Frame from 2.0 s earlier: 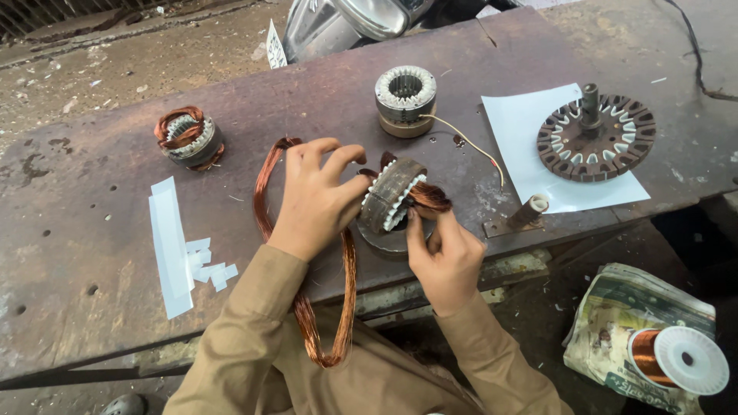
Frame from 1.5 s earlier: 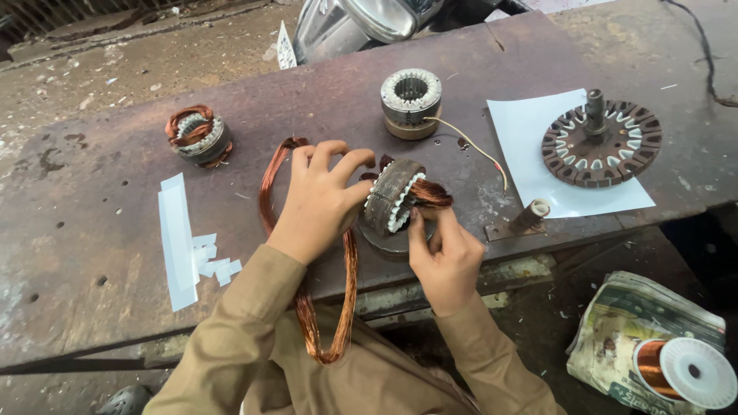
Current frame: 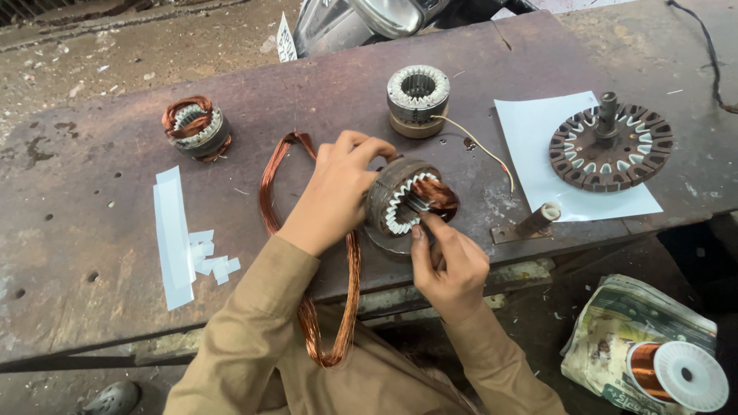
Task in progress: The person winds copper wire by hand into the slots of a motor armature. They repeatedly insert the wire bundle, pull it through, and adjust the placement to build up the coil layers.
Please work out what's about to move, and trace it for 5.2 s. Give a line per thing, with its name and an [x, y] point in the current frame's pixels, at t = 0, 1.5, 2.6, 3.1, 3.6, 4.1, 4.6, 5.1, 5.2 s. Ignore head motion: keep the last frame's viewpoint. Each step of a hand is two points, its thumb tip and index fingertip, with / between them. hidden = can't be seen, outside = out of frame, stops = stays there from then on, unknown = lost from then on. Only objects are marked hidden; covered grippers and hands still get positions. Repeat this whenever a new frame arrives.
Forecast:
steel stator core with partly inserted copper coil: [405, 198] [414, 199] [384, 188] [384, 188] [384, 188] [384, 188] [431, 181] stops
small white insulation paper piece: hidden hidden hidden hidden hidden [411, 245] [424, 219] stops
left hand: [375, 195]/[390, 181] [262, 221]/[265, 206] outside outside outside [366, 197]/[345, 173] [433, 136]/[435, 146] stops
right hand: [417, 228]/[421, 216] [421, 232]/[424, 223] [355, 378]/[339, 365] unknown

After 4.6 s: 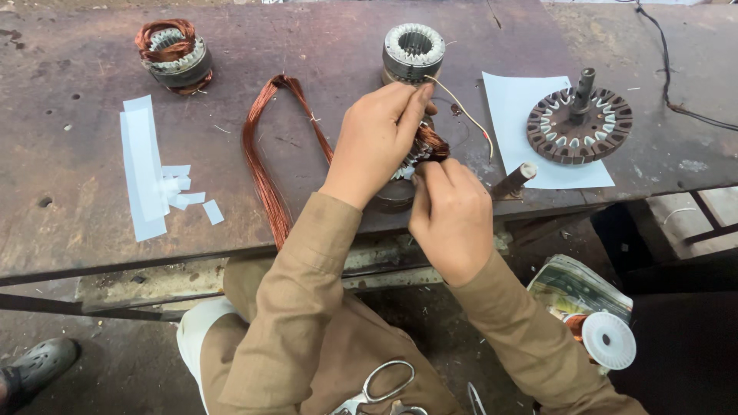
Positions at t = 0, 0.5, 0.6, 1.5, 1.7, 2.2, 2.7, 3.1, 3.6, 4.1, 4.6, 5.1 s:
steel stator core with partly inserted copper coil: [409, 146] [412, 145] [413, 144] [408, 145] [408, 144] [409, 142] [411, 143] [416, 142] [417, 141] [420, 145] [404, 152] [401, 159]
left hand: [427, 92]/[424, 105] [426, 94]/[425, 106] [426, 94]/[425, 106] [428, 95]/[425, 110] [425, 95]/[422, 111] [422, 95]/[417, 110] [421, 95]/[418, 109] [423, 95]/[415, 112] [421, 96]/[412, 112] [425, 97]/[418, 110] [403, 130]/[384, 122] [453, 145]/[422, 123]
right hand: [419, 179]/[423, 176] [421, 177]/[424, 172] [422, 180]/[424, 173] [423, 182]/[420, 171] [424, 182]/[423, 173] [415, 181]/[414, 171] [419, 182]/[413, 167] [415, 178]/[409, 168] [410, 176]/[407, 168] [414, 201]/[405, 173] [428, 232]/[424, 204] [438, 198]/[426, 171]

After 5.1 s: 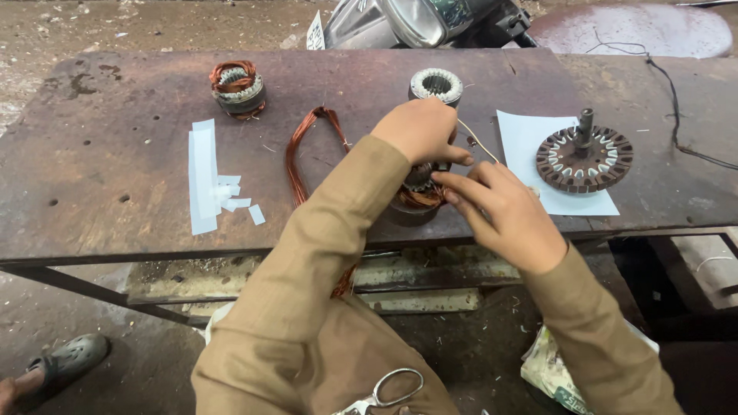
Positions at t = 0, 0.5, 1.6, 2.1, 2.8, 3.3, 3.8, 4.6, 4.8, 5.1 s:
steel stator core with partly inserted copper coil: [422, 173] [405, 166] hidden hidden [420, 184] [424, 178] [423, 182] [420, 177] [420, 179] [425, 176]
left hand: [466, 158]/[441, 141] [417, 220]/[405, 189] unknown
right hand: [450, 196]/[440, 173] [436, 204]/[428, 188] unknown

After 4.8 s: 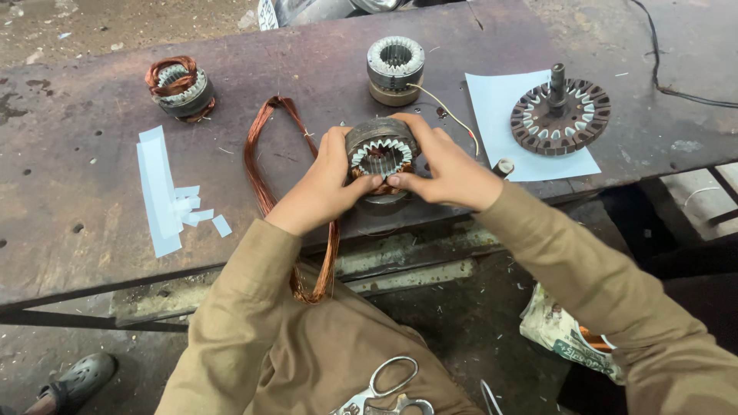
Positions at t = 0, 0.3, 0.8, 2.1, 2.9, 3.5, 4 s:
left hand: [381, 181]/[355, 134] [393, 182]/[354, 141] [364, 203]/[355, 176] [368, 203]/[367, 172] [364, 182]/[371, 161] [365, 202]/[364, 179] [369, 194]/[360, 181]
right hand: [392, 183]/[390, 121] [396, 172]/[389, 106] [369, 106]/[367, 117] [408, 200]/[397, 166] [406, 184]/[402, 162] [389, 208]/[394, 182] [390, 195]/[395, 175]

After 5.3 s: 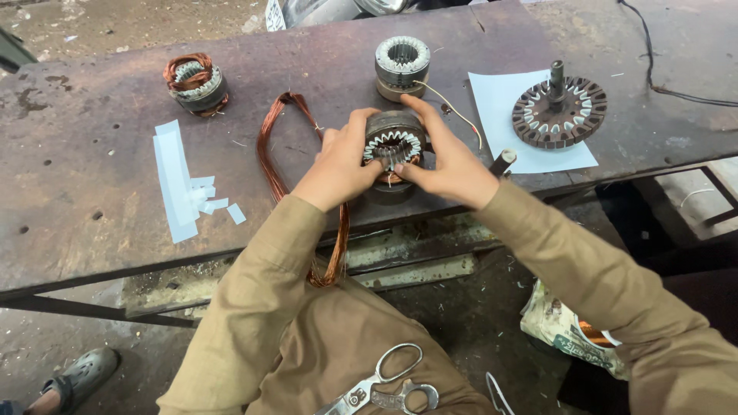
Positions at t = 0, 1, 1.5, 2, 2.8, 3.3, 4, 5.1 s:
steel stator core with partly inserted copper coil: [393, 144] [395, 152] [394, 142] [393, 143] [394, 149] [397, 141] [403, 130] [396, 155]
left hand: [387, 167]/[375, 111] [411, 131]/[398, 109] [404, 132]/[393, 110] [402, 132]/[392, 110] [402, 144]/[392, 110] [390, 170]/[377, 113] [367, 123]/[357, 89] [380, 177]/[385, 145]
right hand: [400, 171]/[408, 96] [405, 209]/[400, 184] [389, 182]/[393, 170] [380, 178]/[386, 165] [399, 184]/[403, 160] [404, 173]/[398, 106] [402, 105]/[409, 77] [377, 95]/[374, 102]

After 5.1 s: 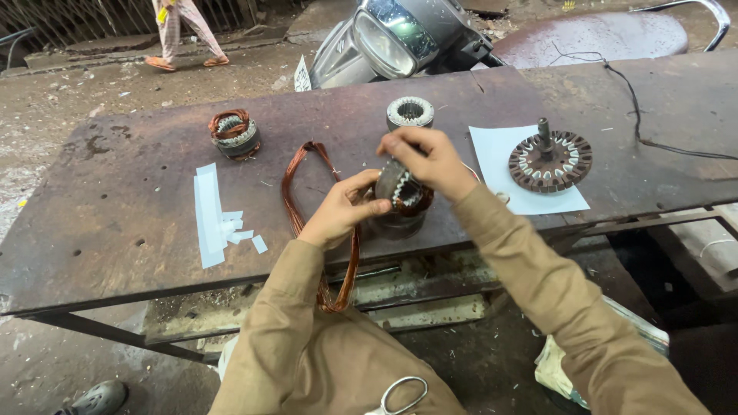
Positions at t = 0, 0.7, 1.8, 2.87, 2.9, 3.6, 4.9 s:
left hand: [387, 206]/[393, 178] [408, 211]/[379, 162] [409, 206]/[377, 160] [382, 235]/[386, 217] [384, 230]/[388, 215] [381, 213]/[399, 206] [383, 217]/[396, 207]
right hand: [386, 135]/[384, 141] [390, 164]/[387, 161] [388, 164]/[392, 158] [404, 241]/[404, 238] [404, 233]/[406, 230] [398, 206]/[399, 208] [406, 210]/[409, 209]

